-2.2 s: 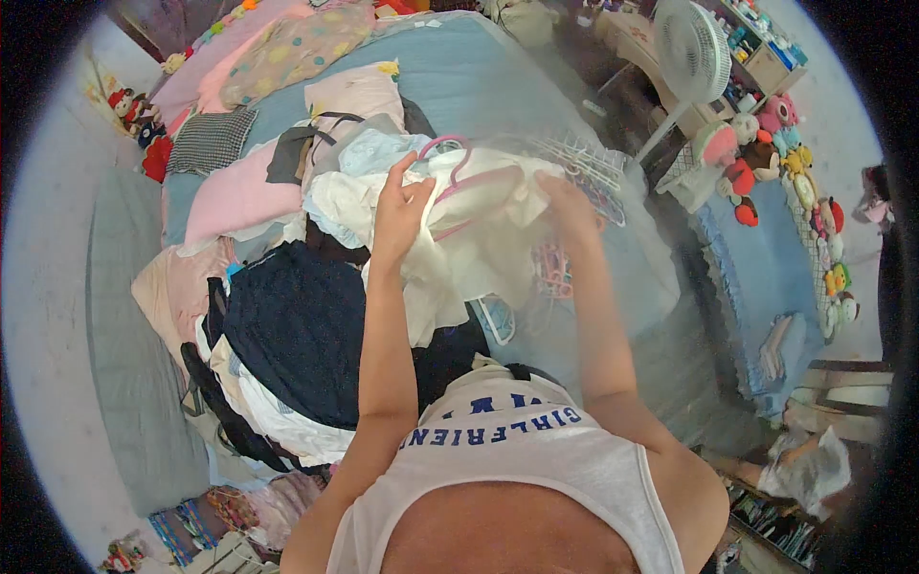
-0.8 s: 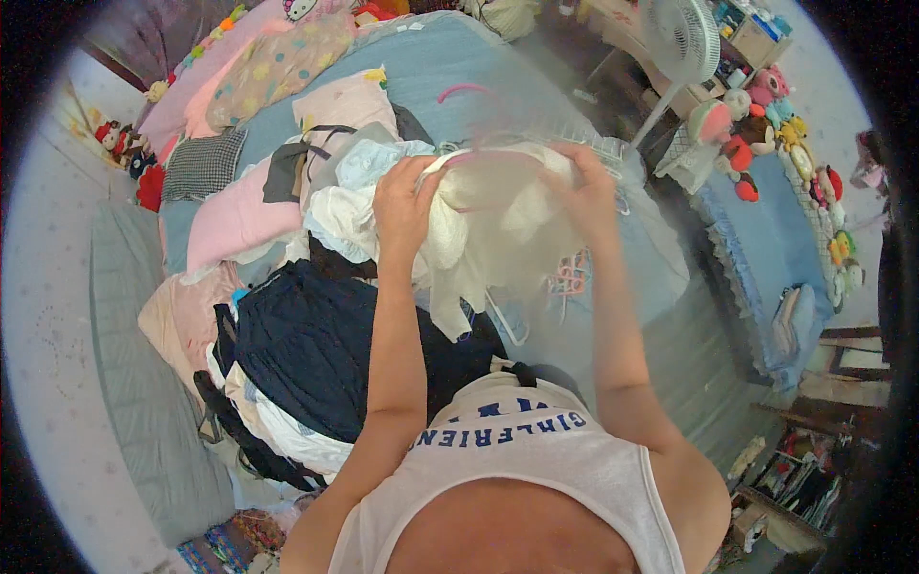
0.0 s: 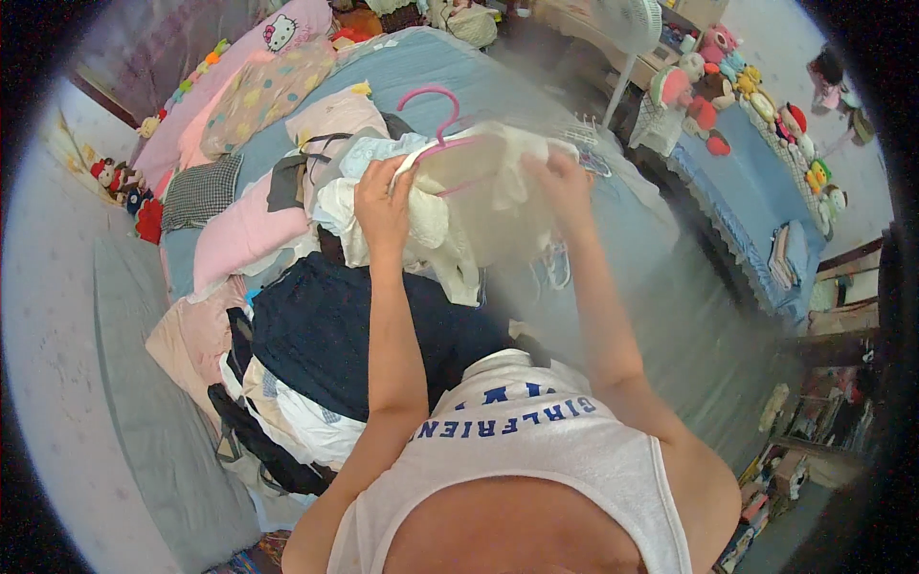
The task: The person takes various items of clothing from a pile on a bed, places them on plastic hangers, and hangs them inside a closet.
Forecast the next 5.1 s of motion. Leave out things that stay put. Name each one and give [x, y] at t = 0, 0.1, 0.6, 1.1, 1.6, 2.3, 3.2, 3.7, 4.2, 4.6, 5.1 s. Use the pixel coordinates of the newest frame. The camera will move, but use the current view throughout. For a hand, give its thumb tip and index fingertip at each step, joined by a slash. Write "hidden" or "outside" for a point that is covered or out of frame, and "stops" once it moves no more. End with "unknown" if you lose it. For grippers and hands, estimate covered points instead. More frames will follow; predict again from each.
cream short-sleeved shirt: [474, 208] [476, 214] [488, 227] [571, 208] [663, 267] [621, 238] [615, 238] [619, 224] [628, 225] stops
pink plastic hanger: [444, 143] [436, 150] [452, 141] [634, 90] [707, 180] [638, 165] [631, 168] stops
navy elastic-waist garment: [345, 330] [345, 330] [345, 330] [345, 330] [345, 330] [345, 330] [345, 330] [345, 330] [345, 330] [351, 347] [362, 344]
left hand: [411, 169]/[406, 161] [407, 178]/[402, 169] [389, 179]/[382, 166] [519, 232]/[510, 210] [638, 308]/[631, 304] [589, 248]/[586, 248] [587, 288]/[582, 271] [571, 286]/[570, 277] [424, 298]/[401, 282] [387, 329]/[386, 328] [301, 313]/[274, 309]
right hand: [534, 155]/[534, 162] [557, 153]/[548, 159] [577, 182]/[586, 166] [709, 180]/[709, 181] [742, 229]/[738, 232] [664, 189]/[668, 193] [624, 276]/[628, 274] [601, 255]/[603, 253] [504, 293]/[507, 290] [453, 328]/[458, 325] [433, 331]/[442, 322]

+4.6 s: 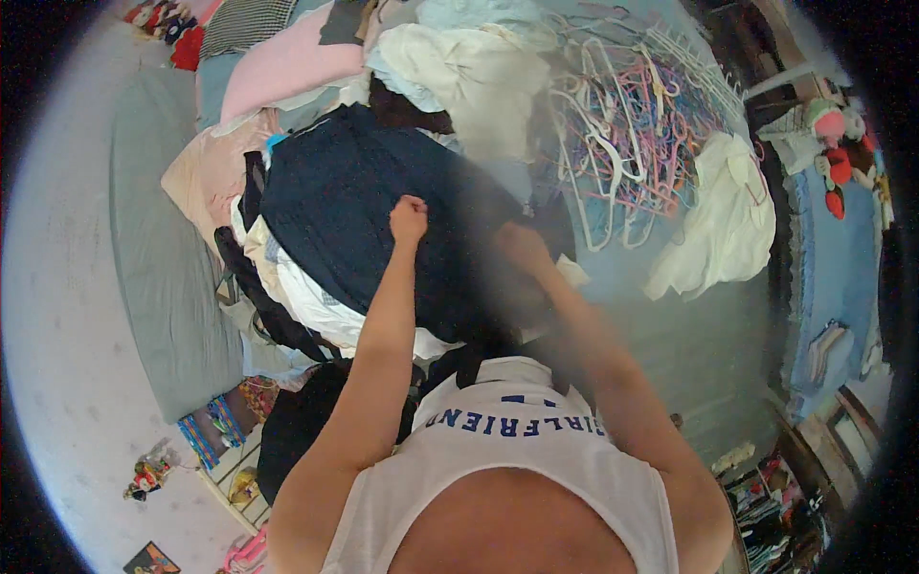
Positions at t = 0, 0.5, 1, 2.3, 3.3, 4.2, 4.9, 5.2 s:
navy elastic-waist garment: [376, 218] [387, 220] [393, 222] [447, 236] [454, 241] [450, 224] [466, 248] [466, 247]
orange wire hanger: hidden hidden hidden hidden hidden [471, 52] [495, 138] [474, 96]
left hand: [424, 208]/[422, 206] [326, 170]/[295, 163] [373, 159]/[368, 157] [454, 193]/[437, 164] [446, 168]/[441, 162] [454, 118]/[450, 102] [403, 140]/[411, 121] [394, 122]/[401, 107]
right hand: [498, 238]/[504, 236] [473, 234]/[487, 225] [467, 220]/[476, 209] [596, 178]/[604, 167] [607, 168]/[608, 173] [489, 107]/[467, 112] [594, 147]/[604, 123] [599, 170]/[611, 154]

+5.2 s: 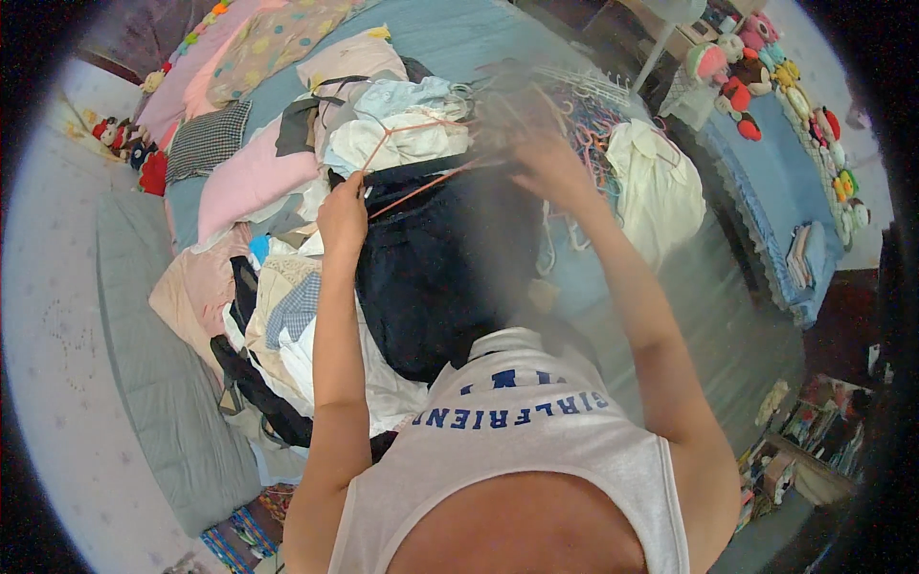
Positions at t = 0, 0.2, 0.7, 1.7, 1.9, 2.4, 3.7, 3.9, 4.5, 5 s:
navy elastic-waist garment: [442, 273] [444, 264] [425, 255] [438, 237] [444, 258] [528, 233] [547, 188] [556, 173] [644, 224] [682, 251]
orange wire hanger: [416, 154] [423, 164] [413, 155] hidden hidden [492, 55] hidden hidden [664, 47] [728, 176]
left hand: [363, 190]/[365, 179] [365, 196]/[367, 186] [360, 177]/[360, 164] [351, 129]/[348, 123] [387, 113]/[358, 103] [403, 64]/[291, 21] outside [404, 87]/[418, 65] [649, 379]/[653, 351] [697, 340]/[679, 324]
right hand: [519, 175]/[522, 159] [527, 163]/[527, 141] [483, 149]/[485, 130] [552, 86]/[550, 55] [490, 74]/[499, 48] [648, 51]/[603, 26] outside outside [743, 110]/[735, 105] [737, 188]/[732, 190]

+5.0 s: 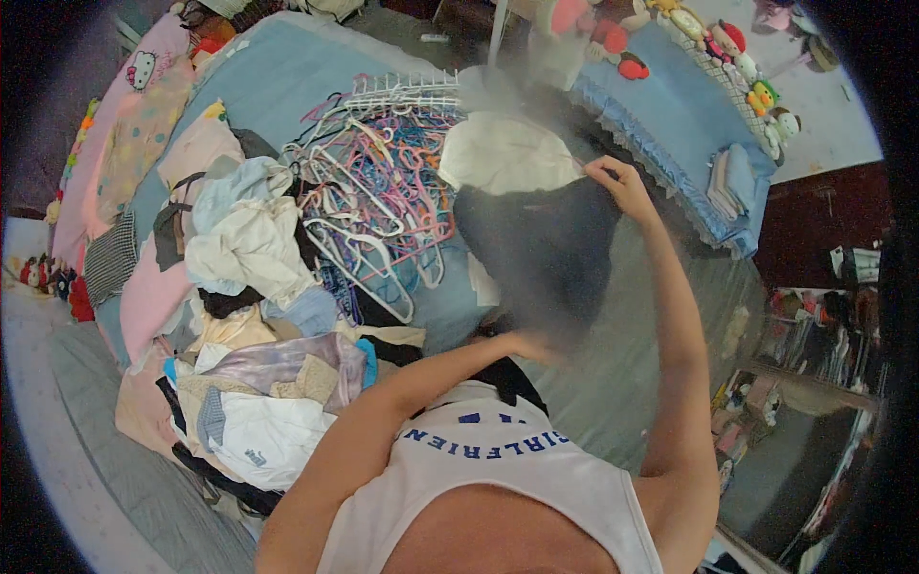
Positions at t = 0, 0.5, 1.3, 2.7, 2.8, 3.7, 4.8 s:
navy elastic-waist garment: [543, 258] [517, 198] [524, 193] stops
orange wire hanger: [574, 158] [510, 118] [501, 119] hidden hidden hidden hidden
white shirt with blue gingham collar: [266, 435] [266, 435] [266, 435] [262, 459] [259, 457] [257, 399] [290, 321]
white plastic hanger: [362, 265] [362, 265] [362, 265] [362, 265] [362, 265] hidden [362, 246]
left hand: [570, 365]/[558, 338] [487, 256]/[478, 256] [450, 246]/[436, 238] [292, 375]/[285, 367] [290, 376]/[278, 361] [226, 309]/[231, 300] [236, 314]/[253, 319]
right hand: [589, 169]/[586, 171] [540, 126]/[542, 130] [491, 170]/[494, 150] [277, 372]/[280, 371] [278, 354]/[281, 355] [330, 277]/[329, 271] [402, 285]/[411, 282]

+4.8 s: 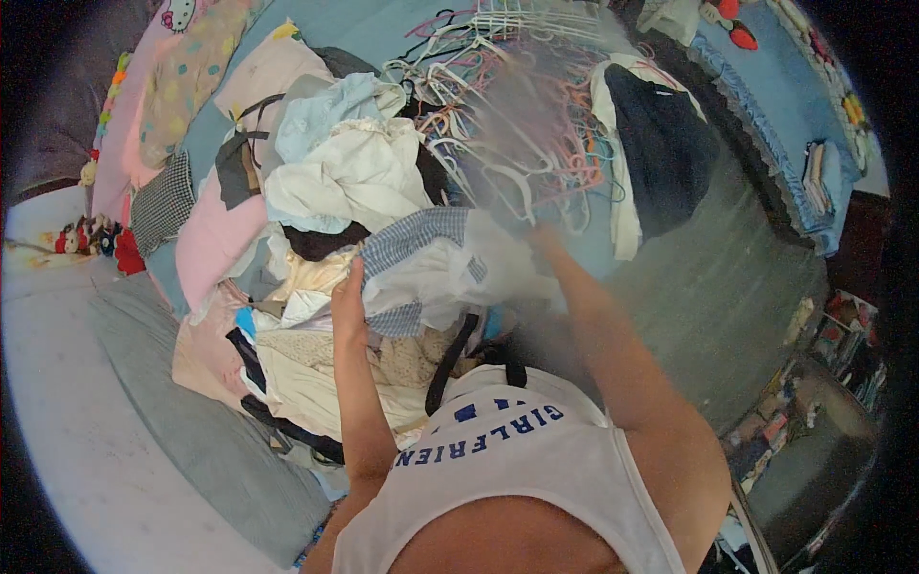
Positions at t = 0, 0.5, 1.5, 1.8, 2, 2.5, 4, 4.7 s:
white shirt with blue gingham collar: [438, 270] [426, 269] [365, 423] [358, 439] [360, 430] [373, 440] [361, 447] [358, 457]
white plastic hanger: [488, 179] [500, 162] [356, 208] [283, 283] [262, 308] [281, 356] [287, 362] [284, 330]
left hand: [356, 258]/[375, 263] [353, 263]/[366, 269] [343, 335]/[333, 313] [327, 365]/[322, 343] [310, 374]/[311, 348] [289, 430]/[323, 404] [296, 407]/[302, 402] [284, 439]/[288, 421]
right hand: [528, 226]/[536, 223] [550, 183]/[549, 183] [337, 330]/[343, 324] [364, 377]/[356, 365] [388, 317]/[398, 303] [376, 250]/[374, 254] [333, 309]/[333, 288] [340, 298]/[332, 268]

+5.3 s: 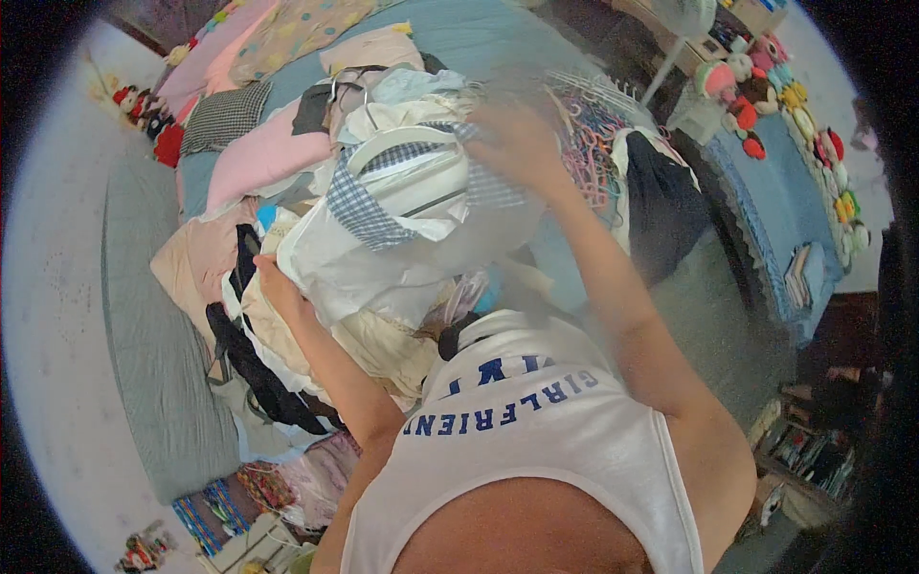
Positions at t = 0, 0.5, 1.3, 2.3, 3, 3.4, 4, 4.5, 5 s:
cream short-sleeved shirt: [622, 179] [622, 179] [622, 179] hidden [639, 195] [646, 209] hidden hidden hidden
white shirt with blue gingham collar: [409, 230] [466, 206] [661, 211] [650, 200] [665, 169] [678, 168] [571, 239] [507, 261] [520, 239]
white plastic hanger: [402, 146] [518, 100] [666, 163] hidden hidden hidden hidden hidden hidden
left hand: [261, 254]/[274, 248] [507, 263]/[502, 247] [659, 247]/[643, 249] [658, 155]/[650, 145] [676, 144]/[674, 141] [682, 150]/[680, 149] [563, 144]/[571, 149] [398, 143]/[463, 125] [490, 139]/[498, 125]
right hand: [473, 144]/[477, 122] [583, 141]/[590, 122] [688, 182]/[690, 178] [660, 165]/[662, 163] [681, 155]/[683, 157] [690, 154]/[692, 162] [575, 165]/[579, 173] [466, 203]/[471, 205] [490, 167]/[498, 177]

